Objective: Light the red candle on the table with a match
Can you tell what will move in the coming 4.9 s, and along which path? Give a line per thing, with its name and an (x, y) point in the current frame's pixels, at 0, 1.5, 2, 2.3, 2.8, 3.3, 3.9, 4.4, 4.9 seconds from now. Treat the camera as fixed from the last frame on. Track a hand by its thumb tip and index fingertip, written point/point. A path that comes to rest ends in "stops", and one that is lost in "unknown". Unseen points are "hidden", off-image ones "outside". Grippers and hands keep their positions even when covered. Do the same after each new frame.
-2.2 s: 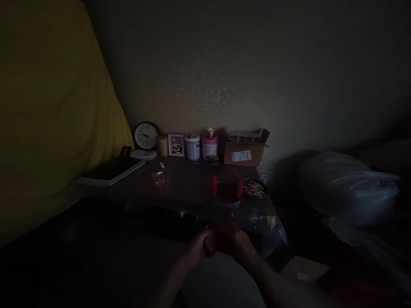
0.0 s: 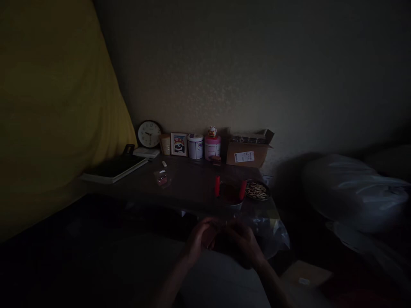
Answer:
small matchbox: (209, 236) (207, 235) (206, 236) (208, 237) (214, 229) (214, 227) (215, 227) (213, 223) (209, 221)
wooden matchstick: hidden hidden hidden hidden (225, 224) (233, 220) hidden hidden hidden
left hand: (209, 224)/(215, 221) (206, 220)/(207, 227) (203, 216)/(206, 224) (209, 219)/(211, 222) (216, 224)/(221, 219) (215, 221)/(220, 216) (216, 223)/(219, 215) (212, 218)/(214, 213) (208, 216)/(211, 214)
right hand: (225, 227)/(225, 228) (212, 238)/(212, 240) (209, 244)/(207, 247) (212, 241)/(210, 244) (228, 224)/(229, 228) (236, 219)/(233, 216) (232, 222)/(229, 221) (227, 223)/(223, 217) (226, 220)/(222, 214)

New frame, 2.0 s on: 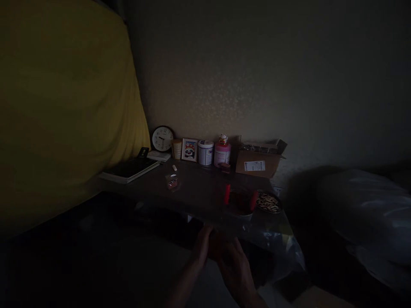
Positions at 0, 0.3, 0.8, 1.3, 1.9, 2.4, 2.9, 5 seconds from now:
small matchbox: (215, 246) (217, 247) (224, 239) (224, 237) (225, 236) (223, 232) (219, 230) (213, 224)
wooden matchstick: hidden hidden (235, 235) (243, 231) hidden hidden hidden (250, 208)
left hand: (212, 224)/(214, 232) (218, 228)/(219, 231) (227, 234)/(231, 229) (226, 231)/(231, 225) (226, 233)/(229, 225) (222, 227)/(225, 221) (218, 225)/(221, 223) (211, 218)/(214, 216)
right hand: (218, 254)/(216, 257) (221, 252)/(219, 254) (238, 235)/(239, 240) (247, 231)/(243, 227) (243, 233)/(239, 232) (237, 234)/(233, 227) (236, 230)/(232, 223) (256, 212)/(254, 211)

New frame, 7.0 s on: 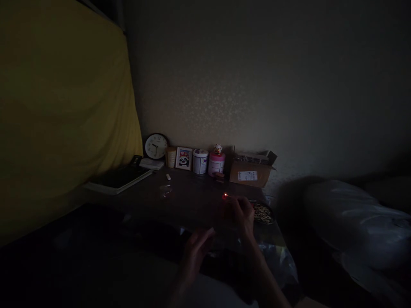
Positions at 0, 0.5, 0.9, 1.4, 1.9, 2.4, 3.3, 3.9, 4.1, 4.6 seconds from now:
small matchbox: (207, 239) (207, 239) (207, 238) (207, 238) (208, 239) (210, 238) (221, 246) (218, 250) stops
wooden matchstick: (229, 196) (228, 196) (228, 196) (252, 202) hidden hidden hidden hidden hidden hidden
left hand: (207, 231)/(212, 230) (208, 232)/(212, 231) (207, 231)/(211, 232) (206, 231)/(209, 229) (207, 232)/(209, 231) (208, 232)/(209, 232) (219, 241)/(218, 243) (222, 253)/(223, 245) stops
right hand: (233, 198)/(232, 200) (232, 198)/(231, 200) (233, 198)/(232, 200) (257, 205)/(255, 213) (266, 243)/(265, 244) (273, 227)/(271, 226) (237, 244)/(233, 241) (226, 258)/(224, 252) stops

